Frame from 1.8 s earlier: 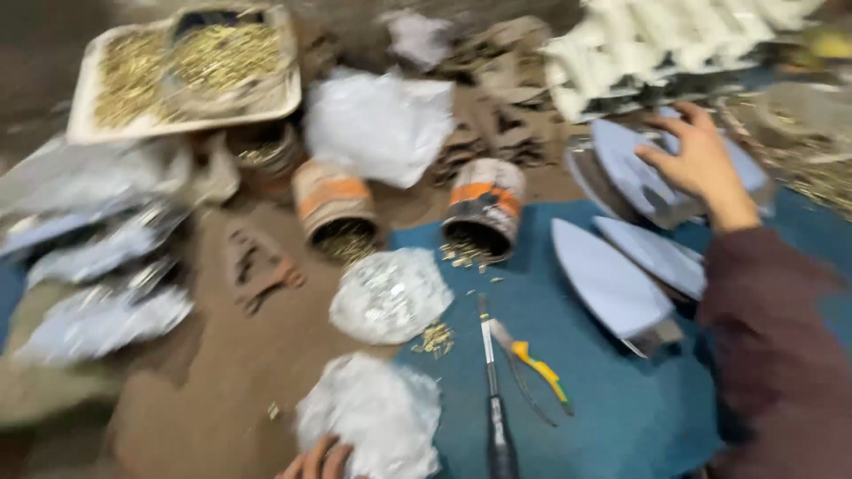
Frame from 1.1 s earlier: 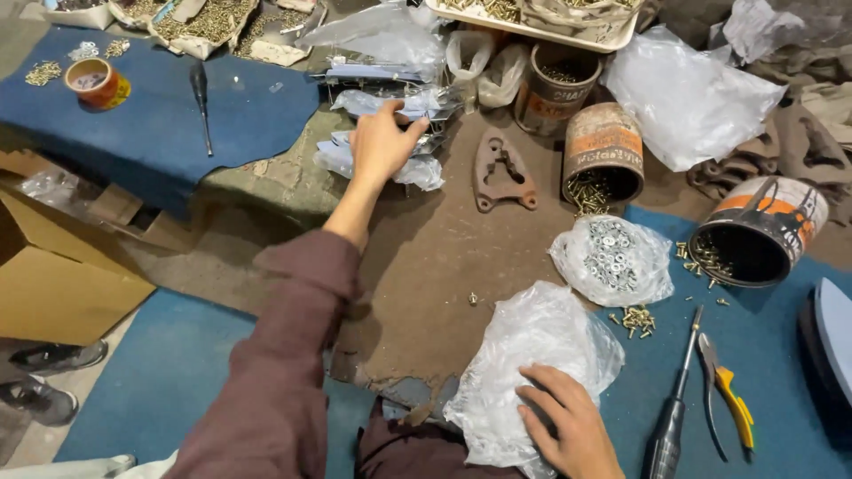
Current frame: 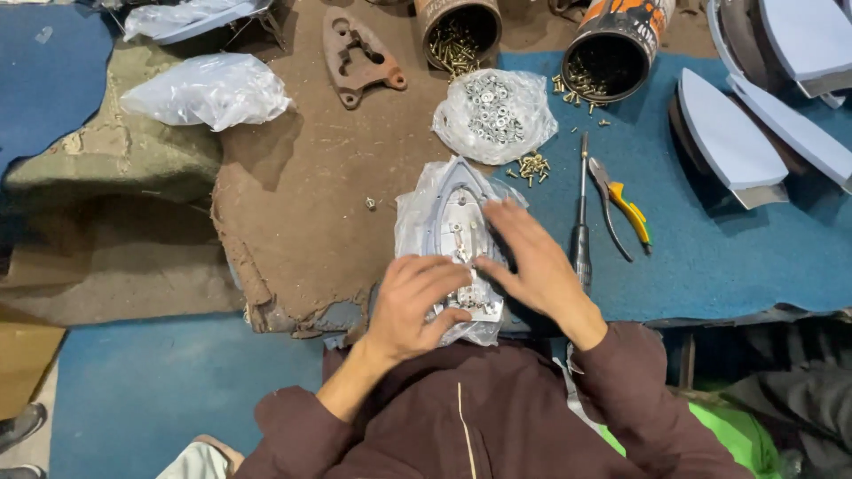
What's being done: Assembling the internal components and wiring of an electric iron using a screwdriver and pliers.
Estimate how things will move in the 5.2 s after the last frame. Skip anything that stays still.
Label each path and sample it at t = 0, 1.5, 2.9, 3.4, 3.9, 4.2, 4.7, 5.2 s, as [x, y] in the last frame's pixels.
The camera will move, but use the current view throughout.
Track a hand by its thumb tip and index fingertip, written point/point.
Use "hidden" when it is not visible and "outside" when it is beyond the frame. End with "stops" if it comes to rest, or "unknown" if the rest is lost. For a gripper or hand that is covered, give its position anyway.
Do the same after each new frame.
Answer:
brown triangular cast metal plate: [358, 57] [402, 91] [466, 234] stops
left hand: [471, 316]/[474, 277] [412, 245]/[399, 203] [444, 300]/[432, 230] stops
right hand: [474, 261]/[483, 212] [429, 76]/[452, 68] [493, 297]/[499, 229] stops

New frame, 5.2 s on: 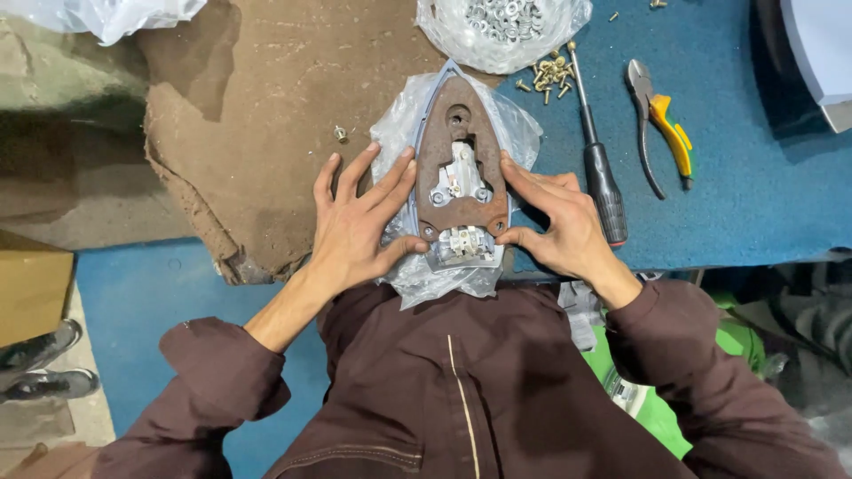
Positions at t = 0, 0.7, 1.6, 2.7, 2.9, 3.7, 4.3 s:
iron soleplate base with light blue rim: [459, 170] [460, 188] [459, 179] stops
brown triangular cast metal plate: [461, 162] [465, 182] [455, 160] [455, 160] [455, 160] [473, 157] [465, 164]
black screwdriver with red end cap: [596, 153] [596, 153] [596, 153] [596, 153] [596, 153] [594, 160] [759, 80]
small silver washer: hidden hidden [467, 80] [497, 163] [500, 175] [474, 138] [459, 116]
small brass screw: hidden hidden hidden [508, 175] [502, 181] [475, 140] [459, 116]
left hand: [432, 252]/[415, 167] [506, 30]/[510, 21] [468, 77]/[471, 63] [485, 171]/[487, 153] [490, 186]/[495, 168] [448, 124]/[457, 119] [451, 120]/[429, 69]
right hand: [491, 243]/[502, 168] [513, 243]/[513, 168] [518, 79]/[533, 76] [512, 171]/[514, 171] [507, 178]/[510, 179] [590, 221]/[620, 194] [634, 58]/[647, 30]

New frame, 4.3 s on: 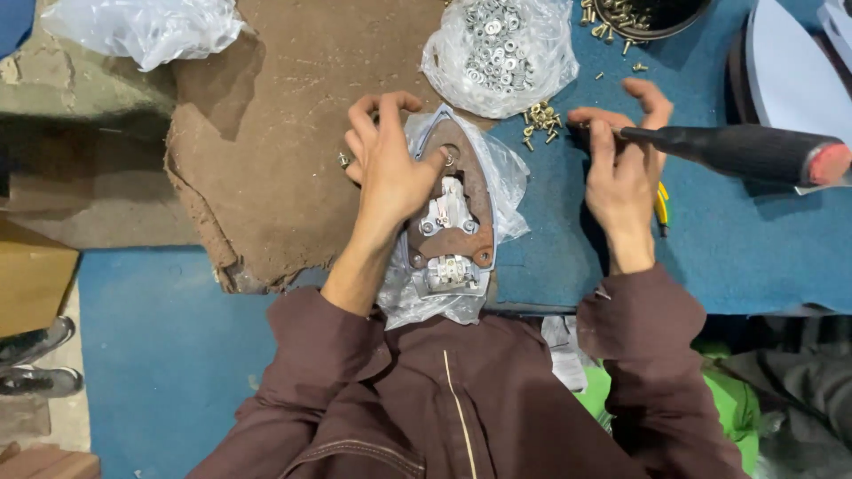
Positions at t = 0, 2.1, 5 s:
iron soleplate base with light blue rim: [450, 209] [391, 224] [448, 210]
brown triangular cast metal plate: [451, 200] [391, 210] [448, 203]
black screwdriver with red end cap: [719, 146] [542, 115] [524, 141]
left hand: [441, 159]/[424, 114] [515, 114]/[533, 182] [469, 297]/[437, 231]
right hand: [603, 120]/[616, 97] [491, 164]/[496, 156] [561, 105]/[566, 62]

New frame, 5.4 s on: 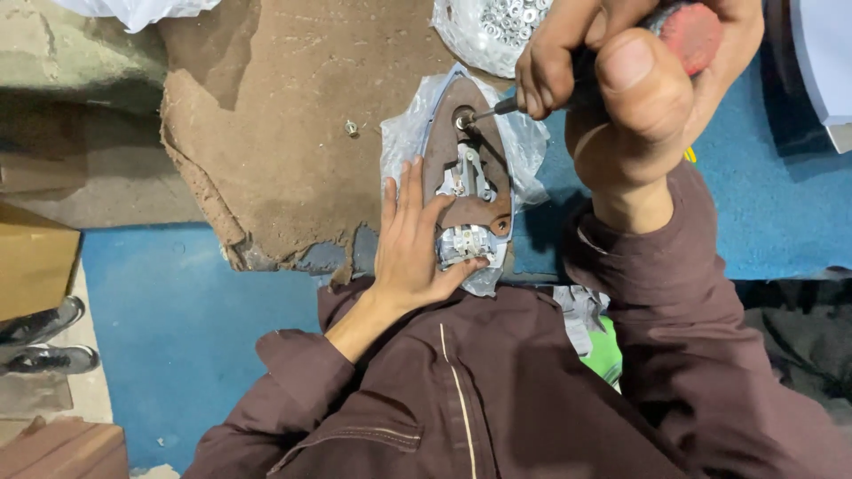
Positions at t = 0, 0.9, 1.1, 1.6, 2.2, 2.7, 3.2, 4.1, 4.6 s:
black screwdriver with red end cap: [592, 73] [516, 1] outside outside [778, 256] [730, 380] [693, 405] [658, 275] [666, 294]
small brass screw: [463, 120] [449, 87] [450, 94] [453, 108] [463, 118] [469, 124] stops
small brass screw: hidden hidden hidden hidden hidden [533, 238] [532, 252] [502, 224] hidden
left hand: [488, 260]/[452, 199] [477, 252]/[447, 201] [476, 249]/[449, 194] [479, 264]/[447, 202] [549, 99]/[547, 110] [525, 229]/[530, 225] [520, 245]/[529, 240] [502, 257]/[531, 243] [758, 297]/[624, 231]
right hand: [607, 49]/[623, 73] outside/[521, 64] [598, 44]/[560, 20] outside [666, 237]/[666, 230] [643, 331]/[694, 343] [595, 351]/[663, 374] [547, 237]/[544, 236] [765, 423]/[663, 328]

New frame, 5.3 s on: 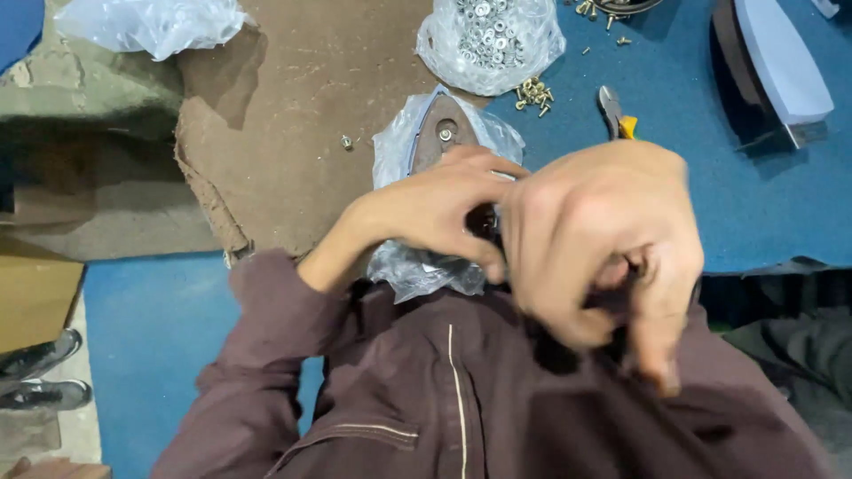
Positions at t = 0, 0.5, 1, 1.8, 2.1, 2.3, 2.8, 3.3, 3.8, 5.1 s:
iron soleplate base with light blue rim: [450, 166] [458, 187] [455, 181] [460, 184] [460, 191] [463, 186] [463, 182] [461, 187] [465, 178] [465, 178]
brown triangular cast metal plate: [447, 140] [457, 176] [455, 170] [459, 174] [459, 180] [462, 174] stops
black screwdriver with red end cap: [599, 266] [543, 271] [503, 229] [574, 243] [576, 203] [582, 228] [574, 220] [650, 249] [718, 224] [515, 357]
left hand: [502, 267]/[519, 228] [435, 249]/[435, 204] [437, 248]/[437, 206] [442, 249]/[442, 206] [439, 254]/[438, 208] [441, 252]/[440, 202] [439, 247]/[440, 204] [458, 238]/[460, 183] [511, 98]/[517, 97] [429, 257]/[444, 258]
right hand: [620, 378]/[570, 322] [543, 317]/[555, 280] [430, 219]/[465, 220] [663, 354]/[623, 315] [561, 190]/[601, 217] [606, 176]/[638, 207] [569, 283]/[587, 249] [668, 241]/[741, 259] [646, 219]/[662, 220] [478, 344]/[471, 322]

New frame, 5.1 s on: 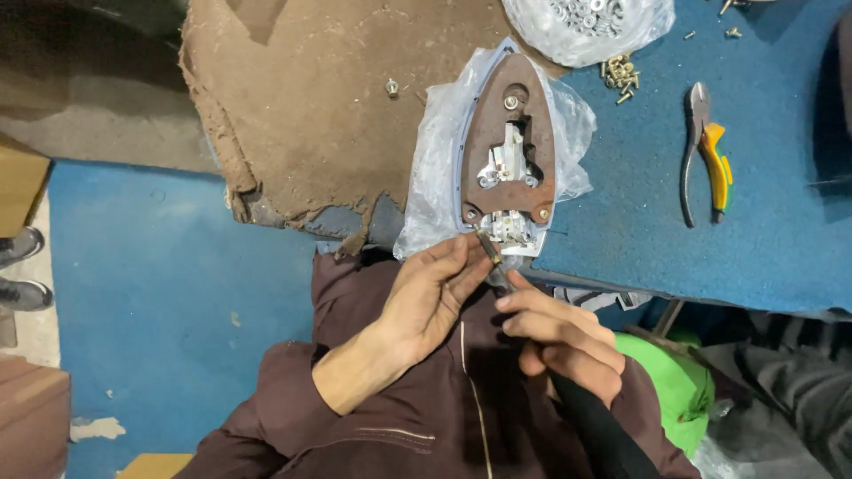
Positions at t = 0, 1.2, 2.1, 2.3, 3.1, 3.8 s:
brown triangular cast metal plate: [510, 144] [510, 144] [502, 143] [505, 137] [515, 112] [516, 154]
black screwdriver with red end cap: [559, 379] [566, 274] [590, 272] [582, 237] [705, 299] [544, 281]
small brass screw: [477, 229] hidden hidden hidden hidden [510, 153]
left hand: [464, 240]/[478, 242] [707, 324]/[659, 230] [753, 261]/[696, 277] [626, 314]/[611, 324] [519, 253]/[549, 192] [476, 216]/[502, 159]
right hand: [522, 358]/[510, 327] [472, 240]/[500, 235] [520, 206]/[550, 147] [513, 190]/[572, 121] [682, 425]/[654, 316] [461, 272]/[508, 288]

